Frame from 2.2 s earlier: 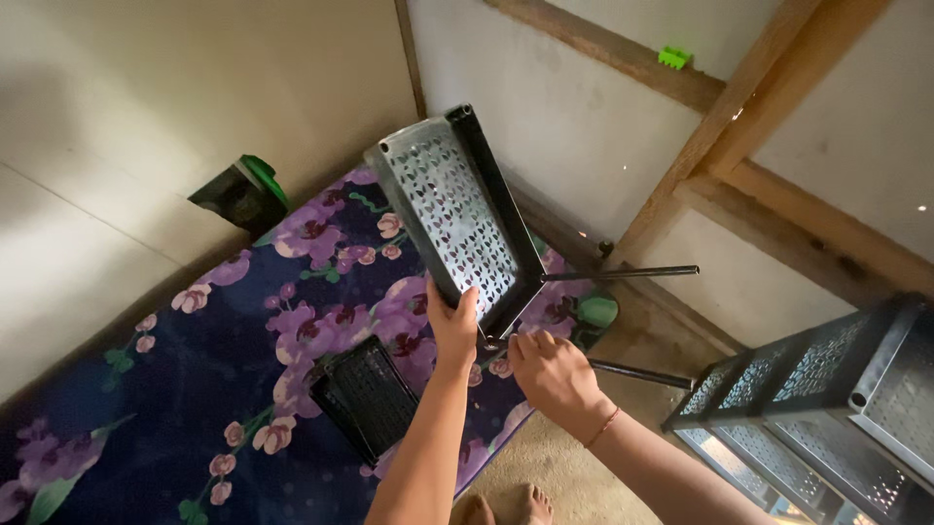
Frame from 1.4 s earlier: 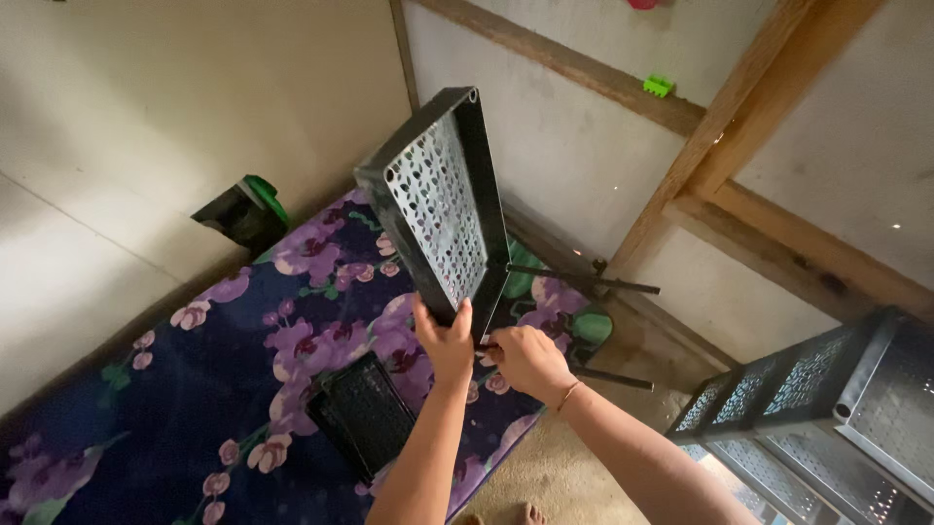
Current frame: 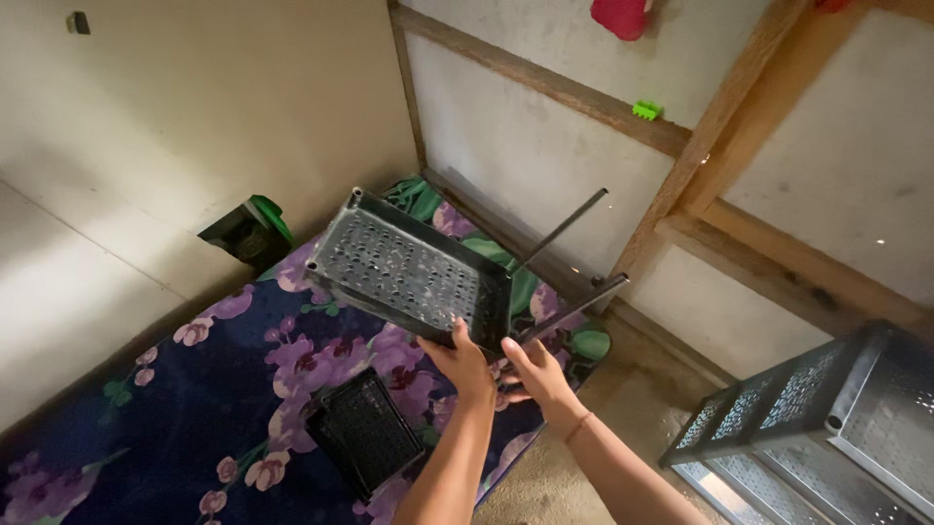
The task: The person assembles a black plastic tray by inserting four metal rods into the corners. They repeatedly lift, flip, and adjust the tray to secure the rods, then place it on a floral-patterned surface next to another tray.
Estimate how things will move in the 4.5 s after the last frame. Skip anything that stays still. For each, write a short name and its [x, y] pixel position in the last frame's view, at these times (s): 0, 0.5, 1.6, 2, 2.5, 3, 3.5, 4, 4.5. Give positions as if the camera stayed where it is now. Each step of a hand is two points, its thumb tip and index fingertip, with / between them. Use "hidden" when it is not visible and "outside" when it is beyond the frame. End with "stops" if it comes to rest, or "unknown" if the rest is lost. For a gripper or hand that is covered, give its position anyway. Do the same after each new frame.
black perforated plastic tray: [409, 273] [459, 290] [493, 363] [476, 344] [463, 334] [464, 350] [447, 350] stops
black metal rod: [566, 314] [640, 297] [594, 243] [527, 217] [499, 218] [493, 240] [463, 260] [463, 259] [470, 245]
left hand: [457, 323]/[425, 324] [442, 352]/[451, 326] [444, 394]/[452, 379] [440, 389]/[445, 377] [435, 376]/[441, 369] [444, 393]/[427, 386] [433, 390]/[429, 386] [433, 390]/[425, 392] [433, 393]/[428, 385]
right hand: [508, 343]/[509, 352] [566, 325]/[562, 307] [548, 284]/[554, 275] [535, 359]/[523, 366] [442, 420]/[440, 428] [422, 430]/[424, 436] [422, 430]/[425, 434] [420, 435]/[424, 435] [417, 448]/[419, 444]

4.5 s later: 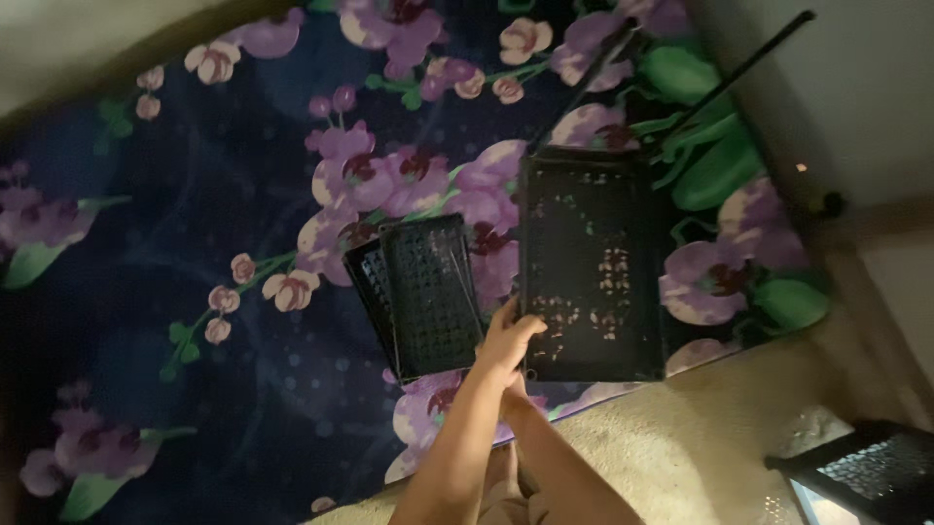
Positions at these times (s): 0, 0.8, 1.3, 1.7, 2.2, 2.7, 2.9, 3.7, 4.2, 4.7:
black perforated plastic tray: [591, 267] [619, 273] [725, 326] [746, 231] [798, 250] [740, 211] [709, 217] [643, 234] [682, 299] [651, 216]
black metal rod: [730, 82] outside outside outside hidden hidden hidden outside outside outside
black metal rod: [470, 299] [779, 335] outside outside outside outside outside [710, 392] [552, 390] [524, 240]
left hand: [541, 323]/[532, 294] [562, 333]/[565, 310] [613, 356]/[614, 320] [654, 324]/[640, 296] [700, 360]/[679, 309] [676, 356]/[647, 328] [666, 379]/[634, 339] [602, 316]/[584, 293] [586, 354]/[592, 334] [563, 406]/[610, 369]
right hand: [485, 347]/[487, 337] [756, 402]/[762, 377] outside outside outside outside outside unknown

